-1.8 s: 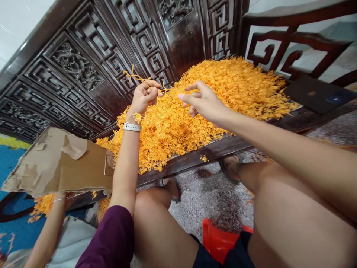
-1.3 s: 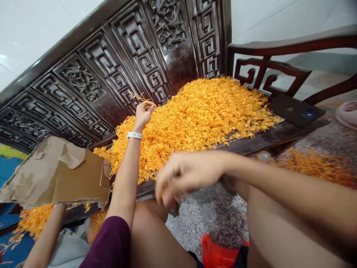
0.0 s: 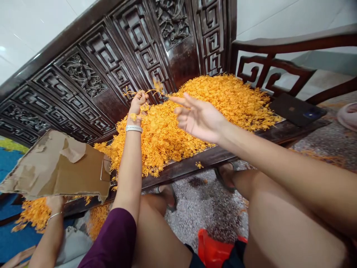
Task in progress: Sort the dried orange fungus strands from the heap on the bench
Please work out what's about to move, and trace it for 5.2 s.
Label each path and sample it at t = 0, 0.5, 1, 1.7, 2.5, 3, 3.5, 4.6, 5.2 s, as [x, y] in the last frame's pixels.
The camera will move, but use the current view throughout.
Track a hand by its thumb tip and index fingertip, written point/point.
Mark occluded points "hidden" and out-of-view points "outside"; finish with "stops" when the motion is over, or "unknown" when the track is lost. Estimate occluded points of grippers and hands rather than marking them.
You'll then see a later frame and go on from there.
thin branched orange fungus strand: [141, 93] [152, 88] [143, 91] [166, 85] [169, 97] [160, 103] [121, 118] [158, 126] [163, 136]
left hand: [147, 90]/[144, 95] [166, 97]/[163, 93] [155, 91]/[153, 93] [185, 98]/[182, 99] [185, 120]/[176, 128] [174, 127]/[169, 137] [137, 130]/[141, 130] [165, 125]/[165, 128] [169, 135]/[169, 139]
right hand: [173, 115]/[172, 123] [179, 116]/[180, 117] [169, 108]/[167, 120] [165, 124]/[177, 125] [192, 98]/[202, 105] [213, 86]/[220, 92] unknown

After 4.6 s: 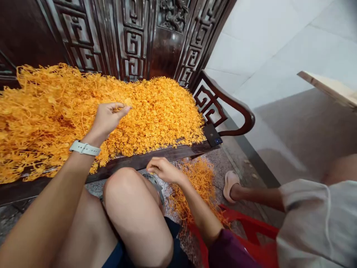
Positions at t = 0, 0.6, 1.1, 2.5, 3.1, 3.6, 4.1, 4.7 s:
thin branched orange fungus strand: [122, 106] [129, 123] [148, 135] [156, 118] [133, 99] [146, 109] [123, 96] [126, 99]
left hand: [133, 109]/[130, 112] [139, 126]/[135, 128] [150, 135]/[148, 136] [156, 121]/[156, 125] [139, 95]/[143, 102] [148, 102]/[150, 108] [126, 88]/[130, 94] [129, 91]/[129, 99]
right hand: [150, 171]/[148, 175] [145, 159]/[145, 156] [143, 183]/[148, 186] [150, 205]/[155, 208] [168, 118]/[163, 125] [155, 110]/[151, 132] [129, 150]/[110, 165] outside

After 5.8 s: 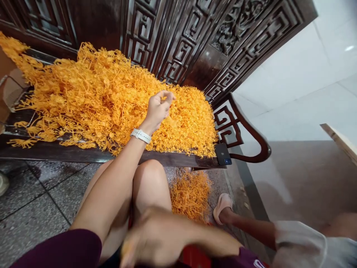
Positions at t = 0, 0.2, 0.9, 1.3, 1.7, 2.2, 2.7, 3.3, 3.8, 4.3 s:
thin branched orange fungus strand: [167, 100] [166, 112] [161, 113] [195, 125] [193, 129] [194, 132] [191, 143] [173, 103] [222, 132] [205, 133]
left hand: [174, 90]/[171, 98] [161, 85]/[163, 92] [181, 98]/[177, 108] [196, 114]/[177, 124] [196, 125]/[188, 132] [193, 124]/[192, 129] [188, 123]/[191, 127] [180, 96]/[176, 101] [225, 131]/[217, 132] [208, 130]/[205, 132]
right hand: [131, 245]/[138, 250] [135, 267]/[139, 260] [179, 132]/[182, 128] [190, 121]/[188, 132] [200, 129]/[200, 128] [198, 128]/[200, 130] [186, 154]/[191, 152] [242, 118]/[223, 122] [240, 137]/[232, 134] [230, 149]/[220, 161]

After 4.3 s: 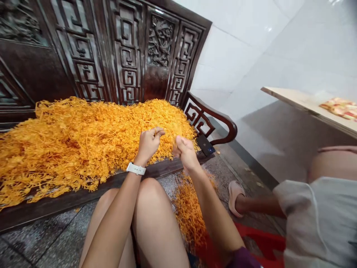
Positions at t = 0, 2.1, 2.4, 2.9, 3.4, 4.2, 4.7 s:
thin branched orange fungus strand: [163, 134] [106, 121] [115, 124] [179, 166] [168, 167] hidden hidden
left hand: [163, 130]/[164, 133] [115, 114]/[115, 120] [125, 120]/[125, 126] [179, 161]/[180, 150] [177, 176]/[179, 169] [81, 133]/[82, 130] [87, 127]/[83, 130]
right hand: [175, 140]/[177, 153] [192, 101]/[171, 109] [151, 144]/[145, 147] [123, 190]/[122, 185] [139, 185]/[144, 171] [195, 185]/[202, 185] [95, 163]/[95, 148]

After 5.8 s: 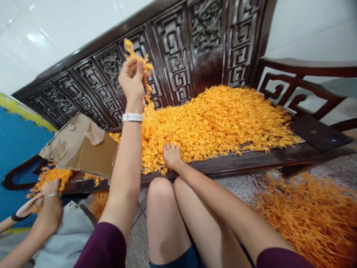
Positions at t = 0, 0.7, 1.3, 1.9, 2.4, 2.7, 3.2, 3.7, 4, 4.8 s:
tangled bunch of orange fungus strands: [143, 71] [177, 29] [183, 54] [168, 67] [209, 101] [212, 135] [205, 142] [204, 131] [206, 152] [190, 142]
left hand: [144, 52]/[143, 55] outside outside [152, 23]/[152, 27] [227, 103]/[196, 76] [213, 123]/[192, 109] [205, 139]/[197, 132] [201, 135]/[198, 132] [204, 148]/[205, 153] [188, 135]/[188, 134]
right hand: [167, 151]/[164, 148] [181, 128]/[181, 126] [167, 127]/[167, 130] [170, 130]/[175, 111] [227, 103]/[226, 108] [222, 131]/[220, 132] [208, 136]/[215, 140] [207, 120]/[218, 125] [239, 96]/[244, 101] [193, 125]/[190, 136]

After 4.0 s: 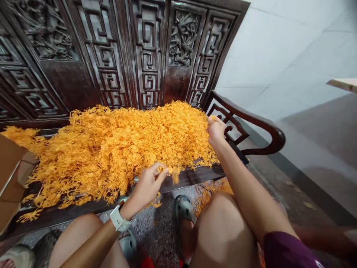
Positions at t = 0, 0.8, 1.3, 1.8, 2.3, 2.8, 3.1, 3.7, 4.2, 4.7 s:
tangled bunch of orange fungus strands: [168, 174] [154, 163] [170, 169] [167, 171] [164, 168] [135, 159] [115, 160] [145, 174] [159, 159] [170, 158]
left hand: [167, 170]/[167, 174] [153, 156]/[152, 152] [174, 190]/[192, 185] [161, 183]/[176, 176] [160, 184]/[177, 181] [117, 144]/[122, 144] [100, 135]/[102, 132] [141, 160]/[140, 159] [158, 160]/[159, 154] [165, 162]/[164, 167]
right hand: [201, 119]/[204, 125] [161, 143]/[154, 154] [181, 136]/[177, 152] [176, 134]/[182, 149] [168, 134]/[178, 147] [182, 129]/[193, 142] [168, 153]/[179, 161] [163, 142]/[159, 150] [178, 135]/[181, 140] [183, 138]/[187, 141]

